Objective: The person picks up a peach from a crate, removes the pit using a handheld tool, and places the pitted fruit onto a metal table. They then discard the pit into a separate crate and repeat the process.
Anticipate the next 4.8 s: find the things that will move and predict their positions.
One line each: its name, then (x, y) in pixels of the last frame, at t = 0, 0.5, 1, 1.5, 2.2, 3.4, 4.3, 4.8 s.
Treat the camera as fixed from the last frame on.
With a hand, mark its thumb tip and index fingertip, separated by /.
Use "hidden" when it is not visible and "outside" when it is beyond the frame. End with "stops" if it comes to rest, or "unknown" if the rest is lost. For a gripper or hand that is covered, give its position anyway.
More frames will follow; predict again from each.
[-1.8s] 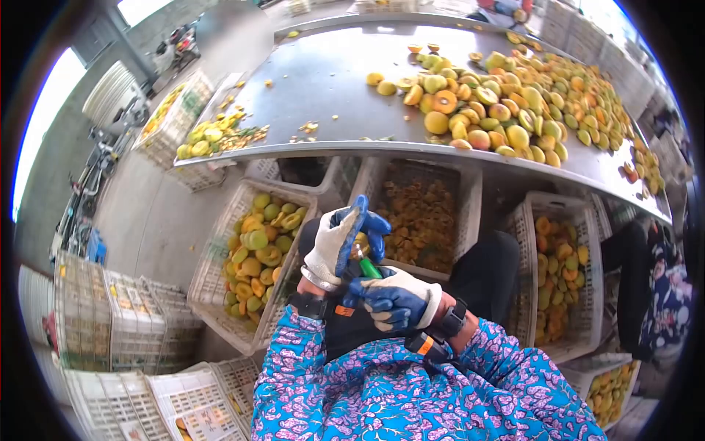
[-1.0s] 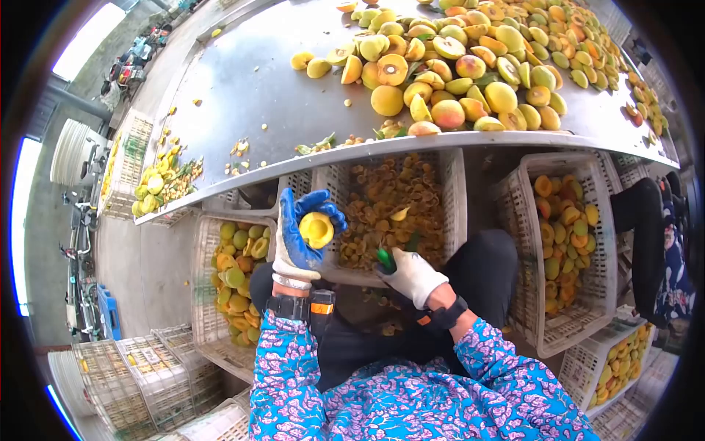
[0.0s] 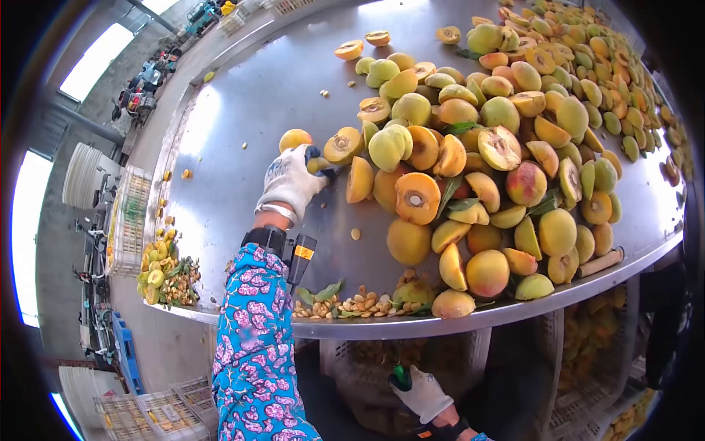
green-handled pitting tool: (400, 375) (403, 389) (315, 428) (320, 420) (330, 425) (340, 421) outside outside
green-yellow peach half: (318, 165) (288, 368) (296, 413) (305, 409) (308, 424) (318, 431) outside (328, 437)
left hand: (322, 175)/(310, 155) (247, 359)/(280, 348) (257, 403)/(293, 404) (268, 395)/(304, 404) (267, 413)/(304, 421) (289, 423)/(322, 425) outside (309, 427)/(335, 436)
right hand: (392, 383)/(407, 376) (392, 400)/(404, 395) (316, 439)/(328, 433) (318, 432)/(329, 423) (325, 437)/(337, 429) (339, 432)/(349, 425) outside outside

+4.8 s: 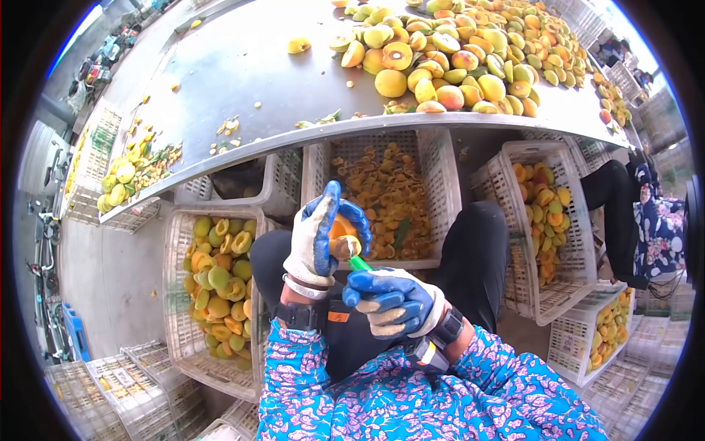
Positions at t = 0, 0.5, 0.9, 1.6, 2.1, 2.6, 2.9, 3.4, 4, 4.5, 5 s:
green-handled pitting tool: (358, 263) (349, 227) (398, 239) (399, 238) (396, 209) (385, 222) (360, 178) (317, 210) (339, 223) (357, 225) (348, 232)
green-yellow peach half: (343, 237) (322, 232) (323, 226) hidden hidden hidden hidden hidden hidden hidden hidden
yellow peach half: (298, 45) (298, 45) (298, 45) (298, 45) (304, 38) (266, 80) (285, 170) (300, 188) (329, 203) (339, 210) (331, 216)
left hand: (332, 188)/(356, 216) (288, 187)/(327, 195) (305, 187)/(330, 181) (164, 228)/(154, 220) (313, 33)/(294, 31) (247, 58)/(271, 55) (249, 139)/(280, 127) (266, 158)/(298, 151) (323, 164)/(337, 176) (337, 167)/(355, 183) (332, 174)/(350, 190)
right hand: (365, 275)/(353, 298) (360, 243)/(340, 263) (385, 250)/(394, 256) (397, 254)/(408, 245) (392, 211)/(401, 210) (380, 231)/(393, 227) (350, 199)/(363, 191) (312, 231)/(328, 216) (330, 249)/(331, 238) (350, 248)/(343, 260) (344, 257)/(335, 270)

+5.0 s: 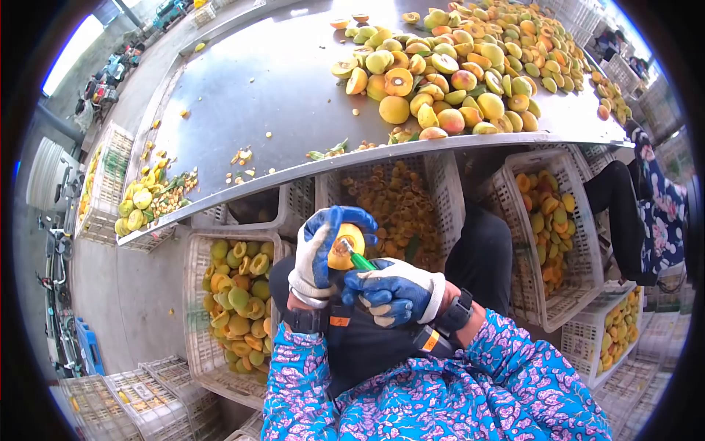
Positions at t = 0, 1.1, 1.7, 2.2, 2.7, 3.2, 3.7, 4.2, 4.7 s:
green-handled pitting tool: (360, 261) (363, 266) (367, 273) (370, 277) (386, 267) (395, 223) (412, 264) (399, 271) (402, 267)
yellow peach half: (345, 246) (354, 249) (361, 256) (365, 265) (369, 252) (344, 229) (275, 254) hidden hidden
round yellow-orange peach half: (394, 109) (394, 109) (394, 109) (394, 109) (394, 109) (394, 109) (394, 109) (394, 109) (377, 100)
left hand: (344, 211)/(360, 224) (356, 218)/(367, 227) (360, 229)/(377, 231) (376, 228)/(387, 253) (372, 213)/(384, 230) (321, 194)/(354, 202) (246, 231)/(260, 220) (388, 124)/(371, 103) (382, 100)/(381, 97)
right hand: (357, 283)/(350, 295) (362, 280)/(354, 303) (366, 286)/(353, 308) (368, 290)/(359, 313) (378, 286)/(380, 296) (389, 237)/(378, 258) (404, 270)/(411, 271) stops

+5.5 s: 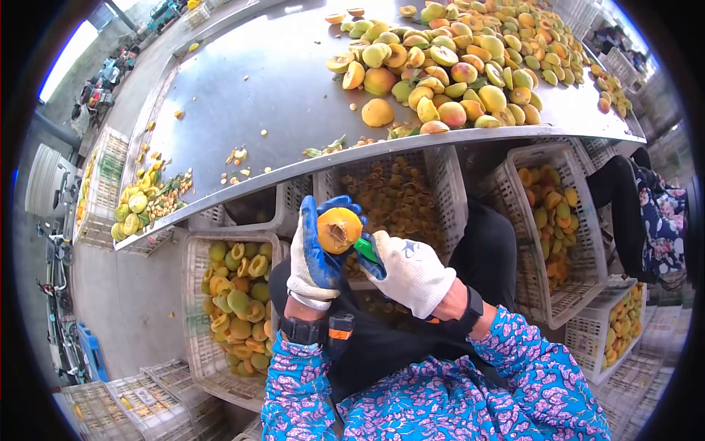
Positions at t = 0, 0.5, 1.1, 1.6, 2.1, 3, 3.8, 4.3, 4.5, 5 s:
green-handled pitting tool: (363, 248) (358, 262) (355, 265) (371, 277) (375, 283) (374, 273) (415, 261) (405, 269) (407, 263) (404, 253)
round yellow-orange peach half: (338, 229) (345, 245) (340, 247) (354, 261) (358, 266) (360, 243) (258, 267) hidden hidden hidden
orange peach half with white kernel: (377, 112) (377, 112) (377, 112) (377, 112) (377, 112) (377, 112) (377, 112) (377, 112) (384, 110) (317, 166)
left hand: (304, 202)/(346, 202) (320, 212)/(350, 222) (312, 215)/(349, 217) (341, 230)/(365, 230) (357, 239)/(374, 239) (349, 212)/(366, 216) (231, 240)/(252, 232) (379, 117)/(359, 97) (397, 120)/(383, 94) (286, 134)/(326, 124)
right hand: (365, 263)/(380, 251) (361, 274)/(373, 265) (345, 288)/(348, 275) (364, 294)/(360, 304) (375, 296)/(367, 320) (380, 279)/(376, 303) (407, 269)/(417, 268) (404, 276)/(409, 271) (404, 269)/(408, 265) (401, 266)/(406, 266)

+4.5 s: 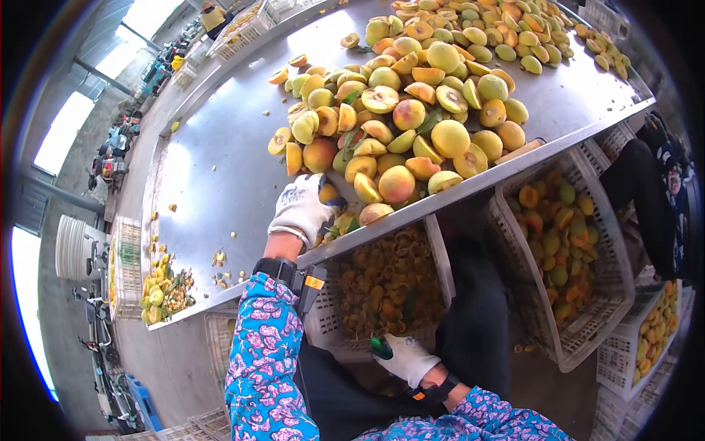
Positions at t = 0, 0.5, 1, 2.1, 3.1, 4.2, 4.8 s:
green-handled pitting tool: (379, 346) (371, 340) (307, 360) (317, 378) (314, 393) (328, 374) (384, 332)
orange peach half with white kernel: (327, 194) (255, 296) (284, 344) (301, 358) (307, 366) (327, 347) (305, 333)
left hand: (336, 209)/(318, 179) (213, 287)/(244, 265) (248, 339)/(266, 323) (273, 340)/(302, 342) (291, 350)/(312, 353) (321, 326)/(326, 332) (267, 315)/(294, 311)
right hand: (374, 354)/(382, 346) (368, 354)/(376, 351) (307, 373)/(321, 364) (309, 395)/(319, 398) (318, 402)/(315, 415) (332, 379)/(325, 397) (380, 340)/(391, 334)

